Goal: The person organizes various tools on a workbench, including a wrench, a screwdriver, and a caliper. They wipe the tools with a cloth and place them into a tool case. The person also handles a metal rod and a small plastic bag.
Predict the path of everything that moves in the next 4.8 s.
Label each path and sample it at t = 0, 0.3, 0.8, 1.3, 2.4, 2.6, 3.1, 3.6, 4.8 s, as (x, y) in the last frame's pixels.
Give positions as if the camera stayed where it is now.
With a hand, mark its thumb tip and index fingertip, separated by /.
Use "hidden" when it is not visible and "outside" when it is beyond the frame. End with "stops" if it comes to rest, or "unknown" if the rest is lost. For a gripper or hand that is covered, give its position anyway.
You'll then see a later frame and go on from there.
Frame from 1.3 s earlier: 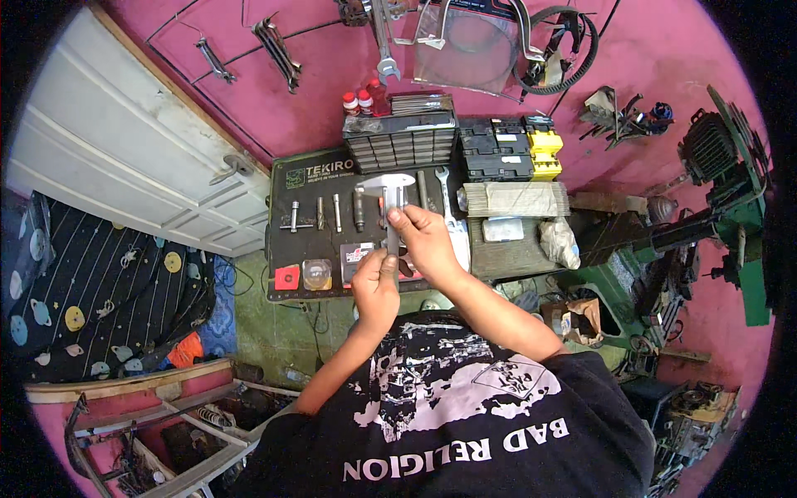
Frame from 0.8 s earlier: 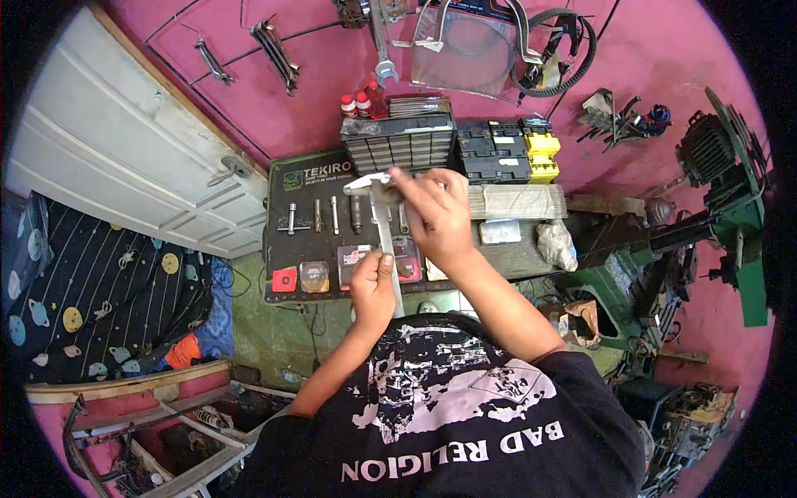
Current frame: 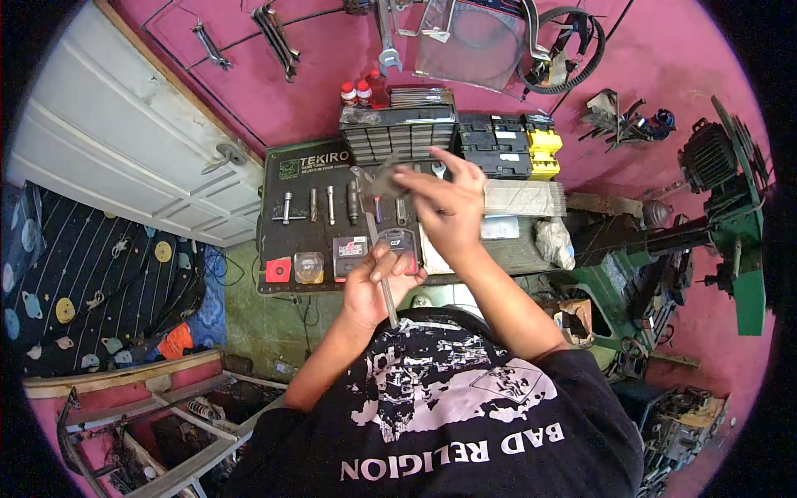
silver metal vernier caliper: (375, 242) (383, 246) (376, 238) (348, 232) (335, 202) (348, 190) (354, 171) stops
small gray wiping cloth: (385, 182) (382, 228) (370, 208) (443, 242) hidden hidden hidden hidden hidden
left hand: (375, 248)/(378, 254) (383, 264)/(378, 273) (379, 262)/(372, 270) (341, 228)/(350, 226) (316, 235)/(323, 226) (295, 209)/(301, 208) (315, 180)/(314, 179) (321, 179)/(319, 179) (321, 182)/(317, 180)
right hand: (413, 200)/(396, 186) (407, 223)/(392, 224) (394, 215)/(381, 211) (447, 249)/(442, 242) (385, 206)/(373, 193) (392, 192)/(385, 180) (388, 172)/(387, 164) (393, 173)/(394, 169) (392, 173)/(393, 174)

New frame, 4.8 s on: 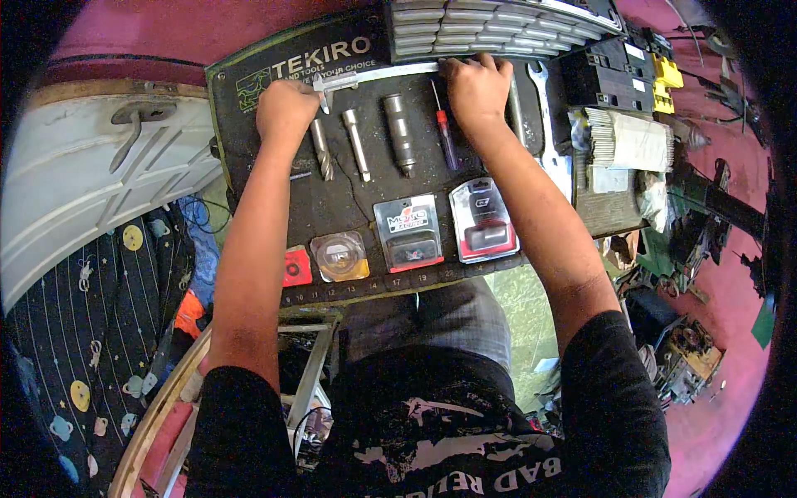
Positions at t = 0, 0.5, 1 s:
left hand: (319, 95)/(310, 92) (319, 96)/(310, 95) (343, 104)/(333, 81)
right hand: (453, 70)/(450, 70) (454, 72)/(446, 65) (456, 88)/(442, 61)

